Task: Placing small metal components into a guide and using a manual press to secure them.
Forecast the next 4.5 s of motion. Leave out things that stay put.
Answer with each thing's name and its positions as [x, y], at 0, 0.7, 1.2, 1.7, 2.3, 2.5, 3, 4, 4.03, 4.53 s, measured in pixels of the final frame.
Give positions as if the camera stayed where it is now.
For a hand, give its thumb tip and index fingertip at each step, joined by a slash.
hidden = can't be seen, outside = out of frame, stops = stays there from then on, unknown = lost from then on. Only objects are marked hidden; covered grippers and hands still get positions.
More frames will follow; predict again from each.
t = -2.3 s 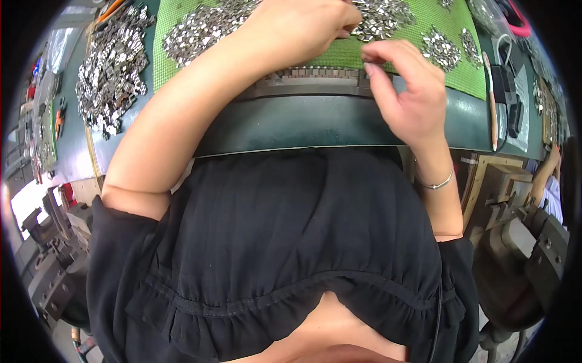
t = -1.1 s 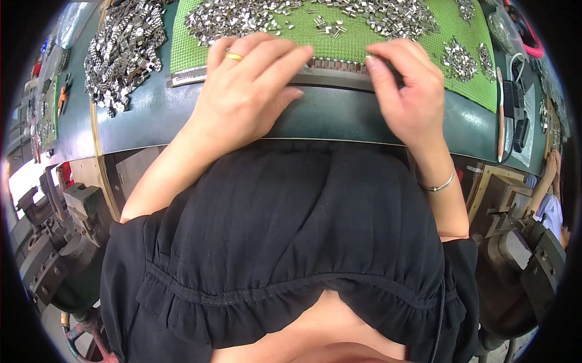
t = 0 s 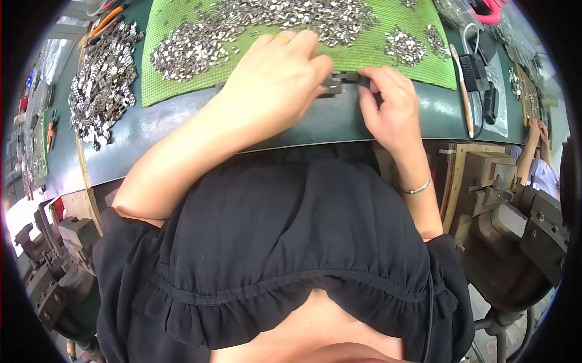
hinged steel guide jig: [323, 85] [296, 101] [318, 95] stops
left hand: [315, 86]/[322, 66] [283, 111]/[294, 81] [356, 40]/[368, 20] [348, 63]/[359, 52] [360, 58]/[351, 53] [361, 59]/[352, 55] [294, 66]/[288, 63] [313, 81]/[313, 74] stops
right hand: [363, 88]/[364, 78] [386, 25]/[379, 10] [384, 44]/[373, 14] [386, 34]/[384, 30] [386, 69]/[387, 70] [381, 65]/[382, 62] [335, 86]/[340, 86] [334, 107]/[335, 90] [333, 109]/[333, 90] [333, 113]/[328, 84]

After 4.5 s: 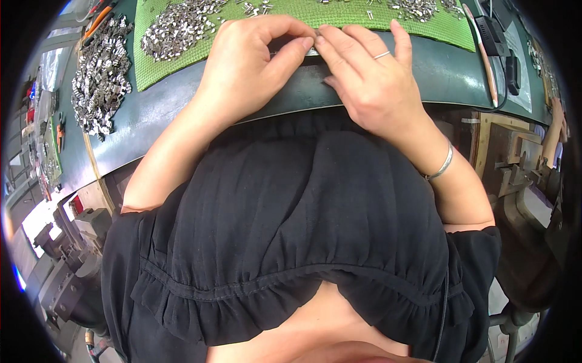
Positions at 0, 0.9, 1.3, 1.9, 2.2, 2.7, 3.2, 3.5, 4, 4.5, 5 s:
hinged steel guide jig: [312, 55] [312, 55] [312, 55] [312, 55] [312, 55] [319, 52] [286, 51] [272, 54] stops
left hand: [301, 41]/[304, 33] [364, 44]/[366, 25] [371, 6]/[356, 11] [367, 15]/[363, 12] [309, 25]/[311, 23] [299, 51]/[308, 46] [276, 72]/[272, 44] [249, 14]/outside [243, 17]/[242, 14] [230, 25]/[231, 21] [221, 28]/[223, 20]
right hand: [334, 77]/[322, 44] [333, 93]/[331, 62] [360, 81]/[355, 67] outside outside outside [363, 42]/[365, 36] [360, 26]/[361, 24] [335, 43]/[334, 42] [332, 50]/[332, 42] outside

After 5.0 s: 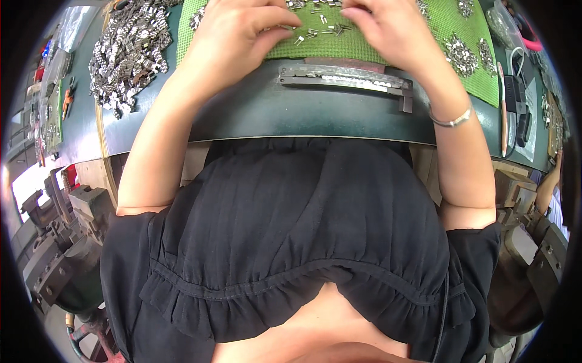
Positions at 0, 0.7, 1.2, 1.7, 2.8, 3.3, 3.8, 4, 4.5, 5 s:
left hand: [291, 33]/[295, 25] [319, 70]/[321, 63] [303, 53]/[314, 39] [303, 36]/[308, 31] [321, 79]/[328, 66] [302, 30]/[296, 25] [323, 54]/[325, 50] [334, 68]/[332, 63] [327, 67]/[332, 58] [325, 25]/[324, 22]
right hand: [349, 17]/[358, 18] [372, 41]/[373, 39] [372, 75]/[373, 71] [368, 70]/[364, 53] [343, 31]/[348, 32] [355, 39]/[362, 39] [370, 70]/[371, 68] [369, 80]/[368, 75] [358, 42]/[361, 37] [371, 34]/[377, 41]

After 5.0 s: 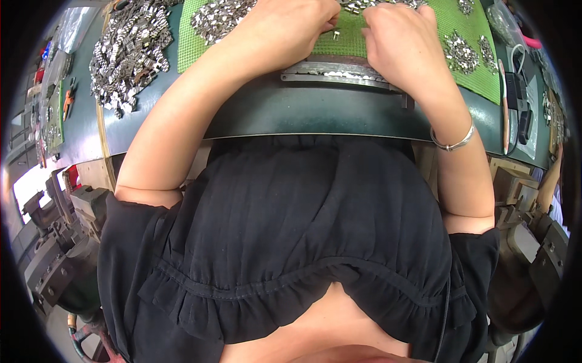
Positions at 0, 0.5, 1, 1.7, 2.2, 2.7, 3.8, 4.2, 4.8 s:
hinged steel guide jig: [347, 77] [347, 77] [347, 77] [365, 78] [346, 76] [505, 185] [518, 202] stops
left hand: [327, 23]/[326, 19] [315, 25]/[319, 21] [325, 54]/[326, 47] [339, 74]/[345, 67] [291, 81]/[285, 49] [498, 149]/[507, 129] [497, 209]/[521, 185] [505, 200]/[522, 191] [508, 205]/[528, 184]
right hand: [374, 32]/[379, 39] [372, 39]/[372, 38] [363, 67]/[367, 67] [362, 114]/[378, 56] [393, 115]/[401, 70] [481, 221]/[504, 211] [455, 342]/outside outside outside

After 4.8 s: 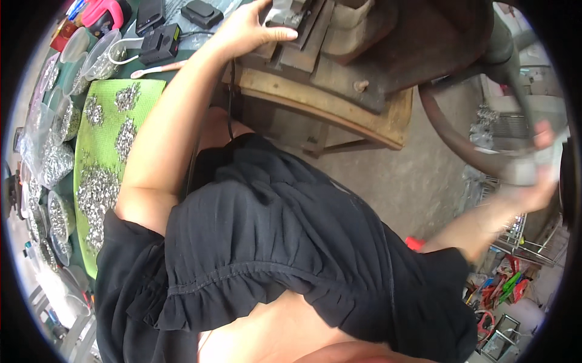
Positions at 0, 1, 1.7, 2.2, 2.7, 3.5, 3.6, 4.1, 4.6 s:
hinged steel guide jig: [291, 13] [277, 5] [185, 156] [161, 244] [147, 227] [147, 243] [148, 244] [146, 242] [148, 252]
press handwheel with wrapped handle: [500, 56] [502, 58] [488, 111] stops
left hand: [290, 36]/outside [299, 37]/outside [189, 135]/[172, 129] [158, 254]/[148, 261] [140, 232]/[122, 230] [154, 293]/[138, 298] [154, 269]/[136, 270] [137, 258]/[136, 261] [127, 276]/[120, 271]
right hand: [520, 157]/[540, 139] [534, 164]/[544, 135] [168, 76]/[148, 100] [167, 225]/[153, 227] [140, 194]/[127, 201] [153, 205]/[134, 209] [153, 207]/[133, 211] [148, 226]/[128, 215] [126, 234]/[128, 231]

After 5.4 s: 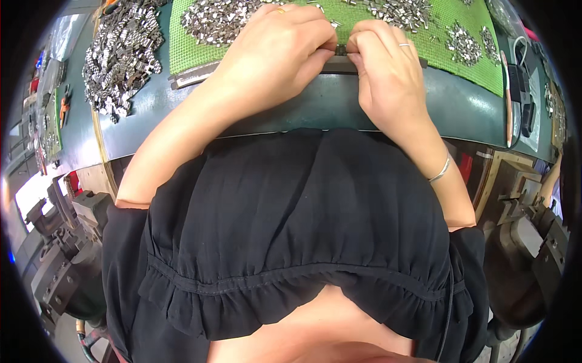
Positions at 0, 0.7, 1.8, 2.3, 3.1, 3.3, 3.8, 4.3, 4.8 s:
left hand: [324, 53]/[323, 45] [317, 78]/[303, 23] [290, 13]/[287, 7] [312, 16]/[312, 12] [316, 56]/[314, 45] [318, 57]/[316, 46] [314, 60]/[320, 49] [270, 30]/[273, 21] [280, 44]/[281, 36]
right hand: [355, 55]/[353, 48] [348, 54]/[352, 39] [333, 16]/[336, 20] [375, 25]/[375, 27] [345, 54]/[347, 47] [345, 54]/[346, 43] [349, 49]/[345, 39] [332, 35]/[314, 42] [359, 21]/[362, 20]

